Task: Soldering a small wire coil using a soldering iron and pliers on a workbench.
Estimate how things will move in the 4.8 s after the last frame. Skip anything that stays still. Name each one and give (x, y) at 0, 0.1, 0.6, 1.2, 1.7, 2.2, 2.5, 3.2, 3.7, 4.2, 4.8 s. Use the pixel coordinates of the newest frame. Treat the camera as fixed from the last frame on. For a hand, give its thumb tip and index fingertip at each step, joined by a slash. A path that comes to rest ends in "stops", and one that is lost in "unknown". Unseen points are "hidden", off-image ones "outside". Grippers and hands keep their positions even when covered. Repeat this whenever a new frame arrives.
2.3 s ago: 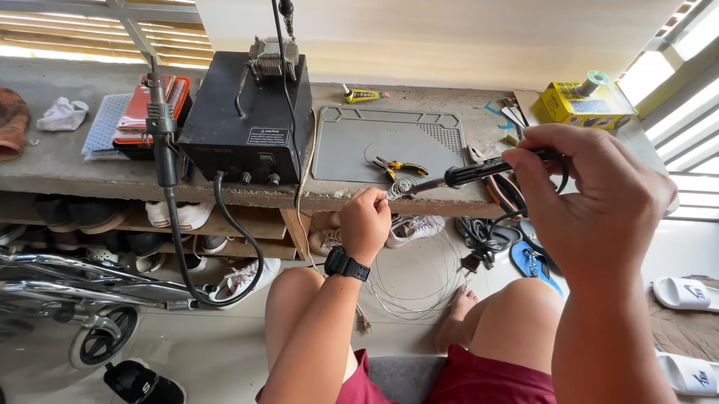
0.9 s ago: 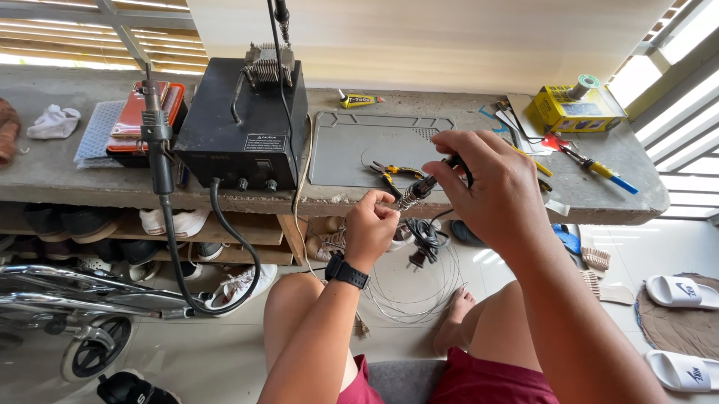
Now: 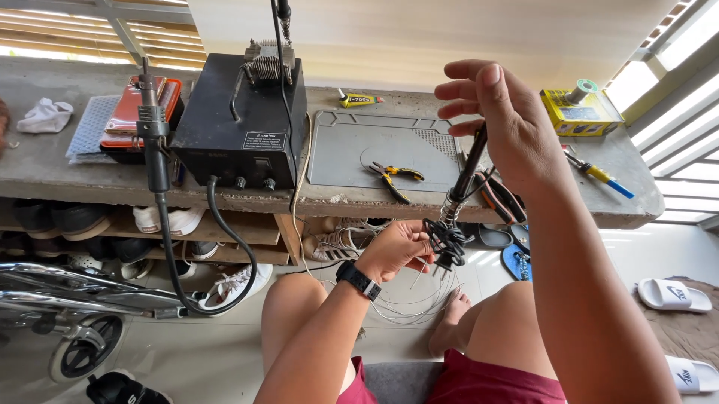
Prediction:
black soldering iron with bundled cord: (466, 174) (457, 171) (395, 145) (405, 140) (444, 127) (446, 130) (445, 136) (441, 141) (437, 142) (428, 142) (430, 149)
small silver wire coil: (447, 213) (442, 214) (404, 188) (404, 187) (418, 191) (421, 191) (419, 192) (412, 188) (412, 180) (413, 184) (404, 183)
left hand: (441, 245)/(436, 243) (429, 244)/(442, 237) (411, 216)/(415, 205) (403, 212)/(403, 202) (407, 217)/(406, 200) (411, 216)/(410, 199) (410, 211)/(410, 194) (399, 206)/(405, 193) (392, 201)/(398, 192) (401, 207)/(405, 200) (389, 204)/(392, 196)
right hand: (493, 73)/(448, 73) (505, 69)/(448, 68) (429, 144)/(420, 111) (394, 148)/(401, 120) (435, 121)/(439, 103) (440, 122)/(443, 107) (440, 127)/(441, 113) (437, 137)/(437, 117) (436, 144)/(434, 118) (445, 130)/(439, 102) (491, 155)/(481, 151)

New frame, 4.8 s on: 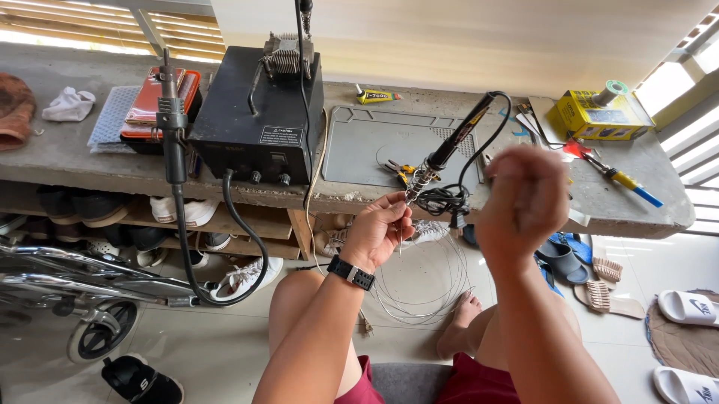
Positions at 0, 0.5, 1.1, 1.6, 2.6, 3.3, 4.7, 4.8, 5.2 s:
black soldering iron with bundled cord: (447, 149) (460, 151) (517, 112) (499, 129) (456, 156) (461, 149) (458, 154) (458, 154) (460, 148)
right hand: (515, 158)/(504, 154) (470, 139)/(473, 119) (541, 98)/(551, 71) (514, 118)/(520, 91) (461, 148)/(471, 121) (464, 142)/(480, 107) (459, 154)/(474, 120) (458, 157)/(476, 120) (462, 145)/(485, 107)

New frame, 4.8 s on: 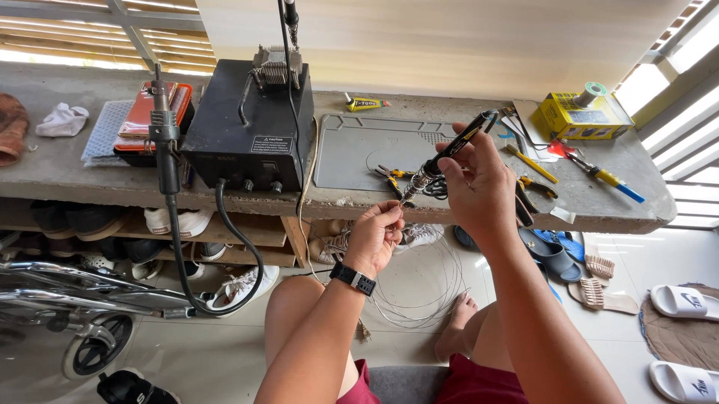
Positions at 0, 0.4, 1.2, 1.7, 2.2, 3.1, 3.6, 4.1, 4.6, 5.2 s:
black soldering iron with bundled cord: (443, 157) (444, 152) (517, 112) (502, 112) (439, 154) (438, 158) (431, 152) (436, 152) (519, 124) (460, 109)
left hand: (401, 208)/(400, 202) (403, 207)/(402, 201) (399, 213)/(395, 206) (400, 214)/(397, 206) (400, 209)/(398, 203) (400, 208)/(398, 202) (403, 210)/(403, 205) (400, 204)/(401, 203) (398, 207)/(402, 208) (372, 194)/(375, 189)
right hand: (443, 160)/(458, 124) (446, 148)/(466, 111) (527, 108)/(563, 58) (507, 109)/(542, 60) (436, 153)/(457, 118) (441, 157)/(460, 123) (424, 160)/(437, 127) (425, 163)/(439, 130) (515, 127)/(551, 95) (461, 100)/(478, 85)

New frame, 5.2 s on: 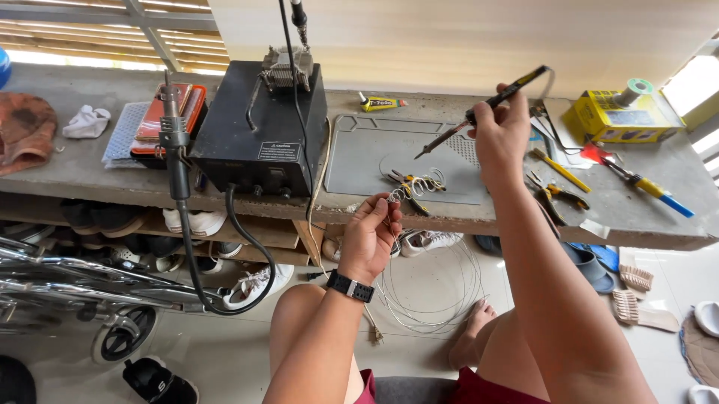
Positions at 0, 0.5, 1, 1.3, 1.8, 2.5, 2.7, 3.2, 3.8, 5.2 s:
black soldering iron with bundled cord: (481, 111) (427, 152) (421, 156) stops
small silver wire coil: (416, 187) (416, 192) (434, 208) (496, 263) (478, 289) (472, 278) (477, 284) (471, 270) (491, 277) (473, 263)
left hand: (383, 200)/(387, 195) (380, 208)/(379, 200) (395, 213)/(396, 208) (469, 252)/(473, 249) (472, 258)/(476, 256) (464, 260)/(466, 261) (468, 266)/(470, 264) (466, 266)/(468, 263) (471, 266)/(469, 261) (456, 254)/(463, 250)
right hand: (482, 102)/(502, 85) (425, 143)/(432, 137) (476, 186)/(443, 184) (476, 273)/(474, 249) (470, 273)/(454, 268) (470, 268)/(451, 268) (473, 269)/(455, 272) (468, 272)/(455, 266) (473, 269)/(470, 266) (461, 265)/(465, 250)

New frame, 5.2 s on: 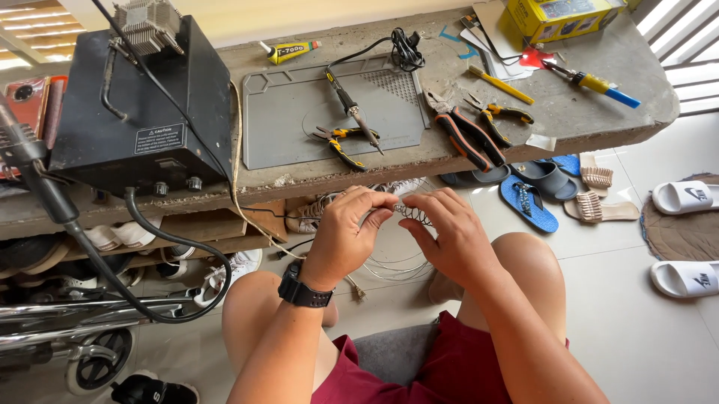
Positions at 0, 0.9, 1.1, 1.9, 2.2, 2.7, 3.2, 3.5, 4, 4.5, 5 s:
small silver wire coil: (413, 213) (398, 203) (392, 189) (414, 187) (406, 199) (368, 199) (365, 194) (366, 193) (371, 196) (374, 201) (372, 206)
small yellow and black pliers: (493, 111) (493, 111) (493, 111) (490, 110) (510, 93) (412, 208) (393, 212) (397, 210) (398, 209) (403, 212) (402, 215)
left hand: (393, 208)/(399, 202) (404, 208)/(411, 193) (382, 194)/(392, 183) (422, 212)/(414, 199) (417, 207)/(409, 193) (379, 197)/(377, 184) (371, 193)/(364, 181) (375, 194)/(367, 183) (375, 198)/(371, 187) (378, 201)/(376, 191) (375, 206)/(377, 200)
right hand: (403, 218)/(404, 201) (400, 213)/(405, 205) (395, 218)/(401, 195) (481, 125)/(492, 101) (504, 102)/(517, 75) (402, 217)/(404, 195) (390, 220)/(388, 202) (391, 216)/(391, 199) (396, 216)/(396, 198) (398, 215)/(399, 200) (399, 216)/(399, 204)

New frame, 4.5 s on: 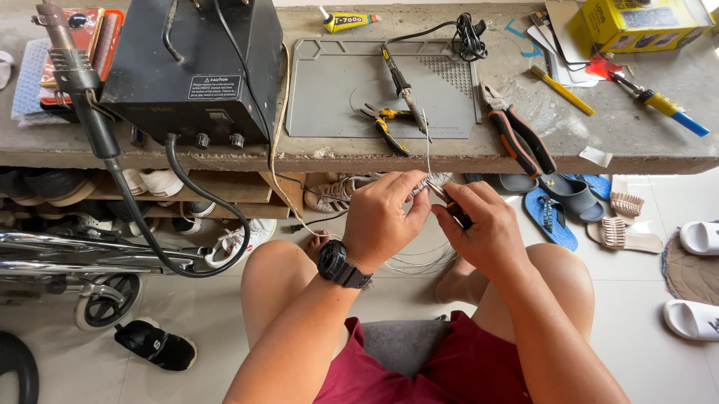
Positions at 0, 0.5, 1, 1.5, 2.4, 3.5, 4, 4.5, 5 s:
small silver wire coil: (419, 187) (416, 192) (413, 200) (417, 203) (412, 194) (422, 200) (430, 206) (419, 188) (417, 191)
small yellow and black pliers: (449, 203) (449, 206) (448, 210) (450, 211) (454, 202) (461, 213) (467, 219) (461, 202) (457, 202)
left hand: (423, 188)/(424, 178) (419, 193)/(423, 187) (422, 199)/(425, 197) (422, 208)/(433, 205) (437, 197)/(427, 180) (436, 208)/(432, 193) (434, 215)/(435, 201) (436, 193)/(430, 175) (432, 192)/(430, 179)
right hand: (438, 206)/(443, 191) (440, 207)/(442, 195) (441, 211)/(441, 203) (443, 211)/(442, 205) (446, 207)/(444, 194) (449, 210)/(445, 207) (451, 212)/(448, 210) (450, 205)/(448, 194) (449, 203)/(446, 195)

